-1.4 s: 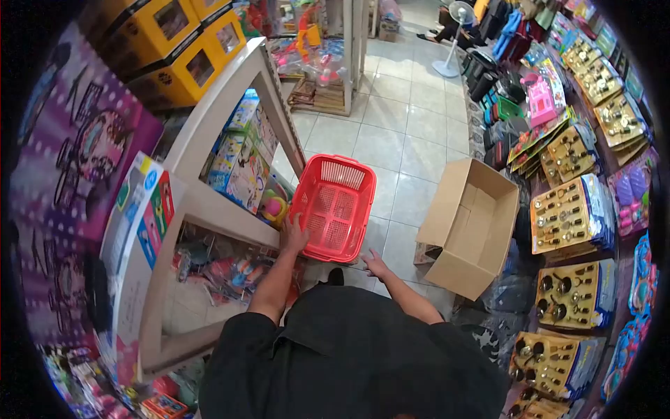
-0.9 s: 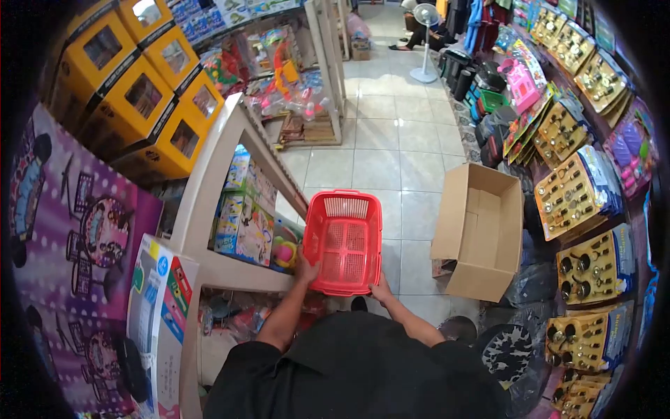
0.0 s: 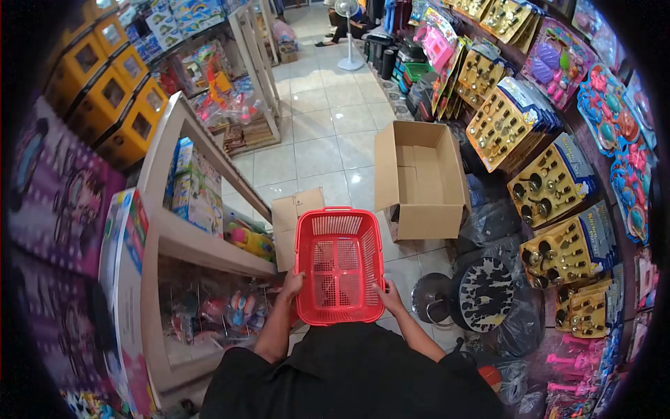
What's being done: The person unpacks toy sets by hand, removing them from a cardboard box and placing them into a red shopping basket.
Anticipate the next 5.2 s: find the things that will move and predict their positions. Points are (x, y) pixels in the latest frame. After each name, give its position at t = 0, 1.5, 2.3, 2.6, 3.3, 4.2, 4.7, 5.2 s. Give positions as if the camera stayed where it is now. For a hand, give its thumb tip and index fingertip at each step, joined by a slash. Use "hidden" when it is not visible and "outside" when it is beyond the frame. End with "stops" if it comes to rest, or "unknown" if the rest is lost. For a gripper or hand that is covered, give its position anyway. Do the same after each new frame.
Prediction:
red plastic shopping basket: (338, 266) (428, 402) (492, 406) stops
cardboard box of toy sets: (293, 218) (293, 218) (293, 218) (293, 218) (293, 218) (293, 218) (307, 241) (314, 248)
left hand: (304, 277)/(307, 270) (410, 390)/(411, 385) (481, 402)/(481, 393) (439, 391)/(430, 387) (336, 378)/(333, 378) (305, 321)/(303, 324) (272, 245)/(273, 251) (274, 246)/(283, 249)
right hand: (374, 288)/(379, 282) outside outside outside (421, 382)/(420, 383) (361, 287)/(361, 289) (350, 241)/(353, 246) (332, 238)/(329, 244)

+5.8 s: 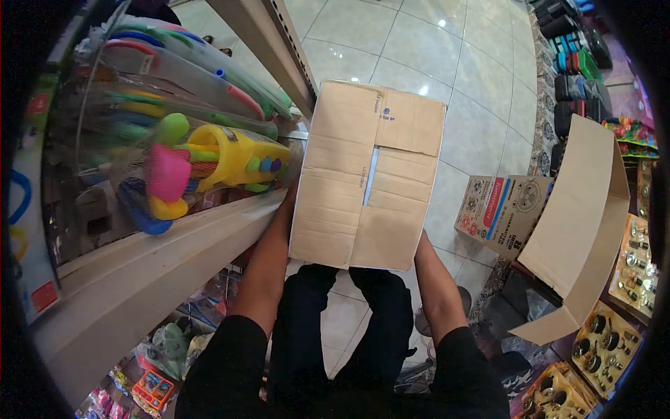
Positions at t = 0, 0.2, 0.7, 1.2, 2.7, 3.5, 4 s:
cardboard box of toy sets: (367, 176) (368, 176) (376, 182) (384, 208) (477, 393) (489, 398) (503, 407)
right hand: (404, 189)/(388, 189) (399, 180)/(384, 180) (408, 182)/(392, 181) (443, 215)/(422, 210) outside outside outside

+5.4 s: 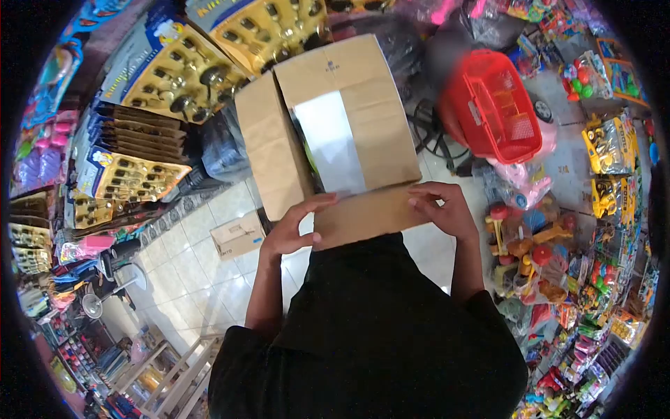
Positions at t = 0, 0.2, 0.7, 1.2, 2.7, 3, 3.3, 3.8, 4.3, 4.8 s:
cardboard box of toy sets: (333, 136) (333, 143) (329, 140) (330, 133) (344, 121) stops
bunch of carded apple abacus packs: (329, 142) (329, 142) (329, 142) (329, 142) (329, 142) (338, 129) (348, 128) (373, 152) (405, 155) (286, 119)
bagged yellow-green apple abacus: hidden hidden hidden hidden hidden hidden (274, 120) (274, 120) (274, 120) (300, 127)
left hand: (326, 241)/(334, 203) (348, 229)/(345, 200) (352, 219)/(348, 203) (299, 111)/(289, 68) (312, 111)/(304, 85) (312, 100)/(313, 86) (321, 105)/(333, 91) (300, 115)/(333, 104) (304, 104)/(315, 94) (257, 130)/(262, 121)
right hand: (413, 207)/(412, 194) (402, 211)/(404, 186) (375, 183)/(392, 158) (366, 179)/(397, 152) (427, 164)/(461, 168) (320, 174)/(353, 141) (316, 171)/(367, 142) (344, 174)/(372, 160) (410, 196)/(416, 183) (365, 121)/(368, 121)

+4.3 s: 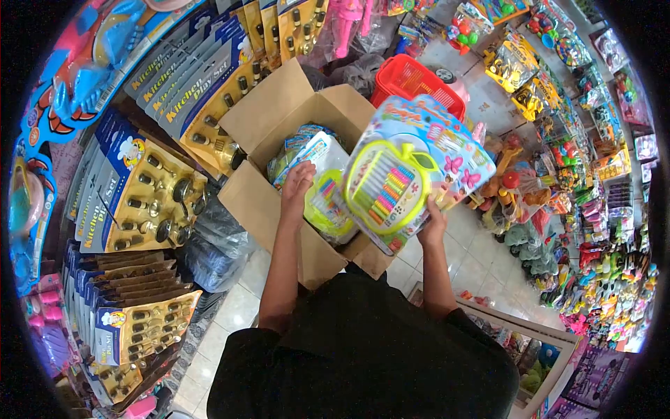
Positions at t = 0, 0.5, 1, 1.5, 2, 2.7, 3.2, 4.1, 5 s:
bunch of carded apple abacus packs: (410, 173) (301, 194) (247, 201) (326, 183) (432, 195) (490, 214) (501, 162) (459, 95) (412, 108)
bagged yellow-green apple abacus: (330, 194) (329, 193) (329, 192) (443, 164) (539, 213) (512, 220) (518, 161) (472, 92) (418, 101)
left hand: (311, 175)/(309, 163) (273, 218)/(269, 209) (221, 236)/(230, 228) (287, 205)/(291, 202) (408, 207)/(405, 204) (483, 212)/(475, 211) (491, 156)/(488, 163) (462, 101)/(450, 103) (408, 117)/(406, 125)
right hand: (430, 197)/(424, 187) (362, 165)/(357, 165) (352, 195)/(358, 186) (458, 186)/(460, 175) (528, 233)/(529, 225) (510, 234)/(518, 222) (515, 183)/(520, 172) (481, 100)/(479, 85) (432, 98)/(426, 82)

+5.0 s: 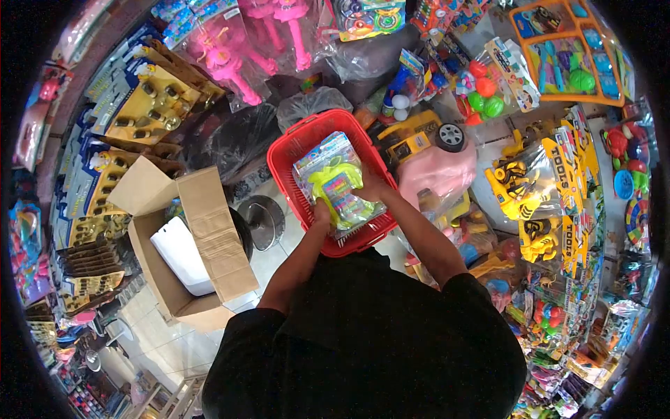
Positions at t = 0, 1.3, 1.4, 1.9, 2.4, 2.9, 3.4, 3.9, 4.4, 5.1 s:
left hand: (321, 198)/(325, 202) (337, 201)/(313, 200) (345, 205)/(316, 197) (352, 215)/(339, 199) (378, 245)/(377, 244) (334, 302)/(334, 296) (295, 308)/(290, 303) (295, 332)/(294, 323) (270, 359)/(274, 354) (172, 281)/(171, 268)
right hand: (350, 192)/(364, 159) (350, 197)/(355, 167) (350, 198)/(356, 170) (349, 202)/(355, 186) (395, 272)/(397, 267) (345, 325)/(345, 319) (312, 335)/(318, 330) (288, 343)/(291, 338) (270, 349)/(271, 344) (180, 312)/(180, 302)

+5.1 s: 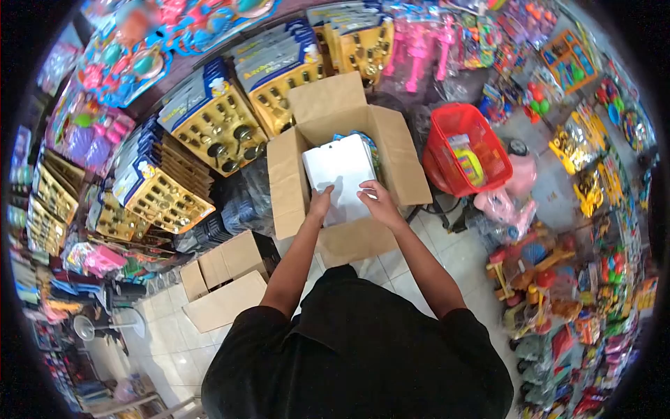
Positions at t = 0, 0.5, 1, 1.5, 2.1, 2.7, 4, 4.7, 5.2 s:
carded apple abacus pack: (341, 180) (350, 182) (347, 160) (341, 163) (283, 186) (278, 190) (277, 205) (292, 204) (303, 174)
carded apple abacus pack: hidden hidden (308, 160) (329, 172) (346, 182) (339, 173) (278, 196) (289, 194) hidden
carded apple abacus pack: hidden hidden hidden hidden hidden hidden (347, 186) (339, 161) (324, 162)
left hand: (332, 186)/(317, 188) (335, 187)/(316, 186) (325, 174)/(319, 159) (310, 182)/(299, 174) (273, 202)/(276, 199) (262, 209)/(270, 207) (272, 215)/(273, 213) (266, 216)/(276, 214) (316, 202)/(316, 196)
right hand: (359, 195)/(361, 187) (357, 191)/(375, 181) (339, 178)/(352, 160) (368, 166)/(362, 162) (358, 180)/(370, 175) (360, 171)/(361, 172) (358, 178)/(378, 172) (358, 156)/(360, 154) (319, 192)/(318, 175)

